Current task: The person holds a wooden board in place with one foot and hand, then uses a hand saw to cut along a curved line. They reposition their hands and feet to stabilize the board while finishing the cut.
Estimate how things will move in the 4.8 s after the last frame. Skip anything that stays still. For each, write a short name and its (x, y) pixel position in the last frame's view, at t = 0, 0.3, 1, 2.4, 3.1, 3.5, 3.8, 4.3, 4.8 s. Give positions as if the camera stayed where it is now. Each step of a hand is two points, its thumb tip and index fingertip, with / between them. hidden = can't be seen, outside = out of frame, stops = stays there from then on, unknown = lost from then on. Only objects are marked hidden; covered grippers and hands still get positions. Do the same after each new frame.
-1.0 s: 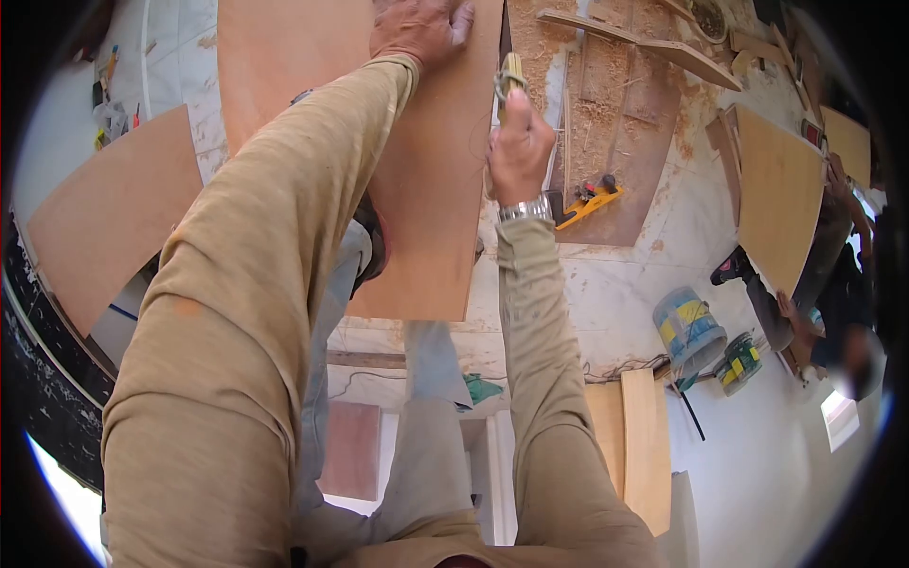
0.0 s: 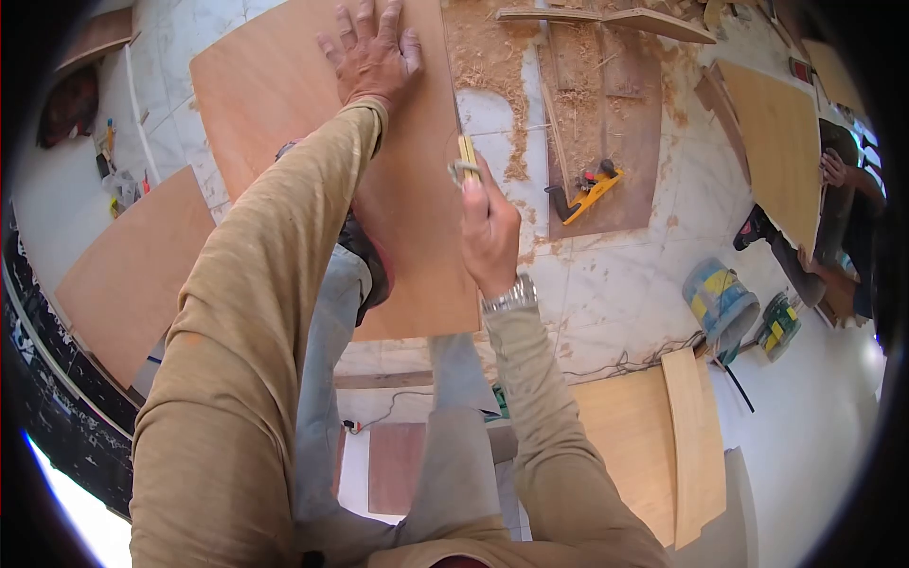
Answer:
hand saw with yellow handle: (466, 146) (475, 193) (461, 116) (477, 201) (468, 160) (466, 147) (459, 91) (474, 165) (463, 134)
right hand: (474, 180)/(477, 152) (479, 213)/(479, 186) (466, 153)/(465, 135) (477, 227)/(480, 201) (472, 194)/(475, 168) (472, 180)/(476, 154) (465, 137)/(466, 119) (481, 205)/(476, 182) (466, 171)/(467, 149)

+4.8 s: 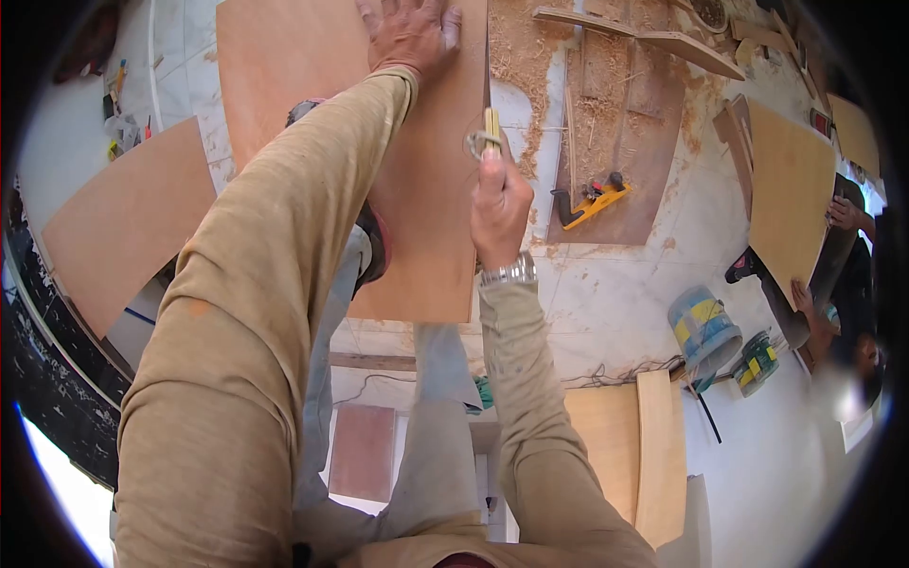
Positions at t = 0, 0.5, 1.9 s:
hand saw with yellow handle: (491, 119) (507, 44) (496, 178)
right hand: (490, 156)/(492, 135) (519, 69)/(494, 76) (500, 203)/(498, 176)

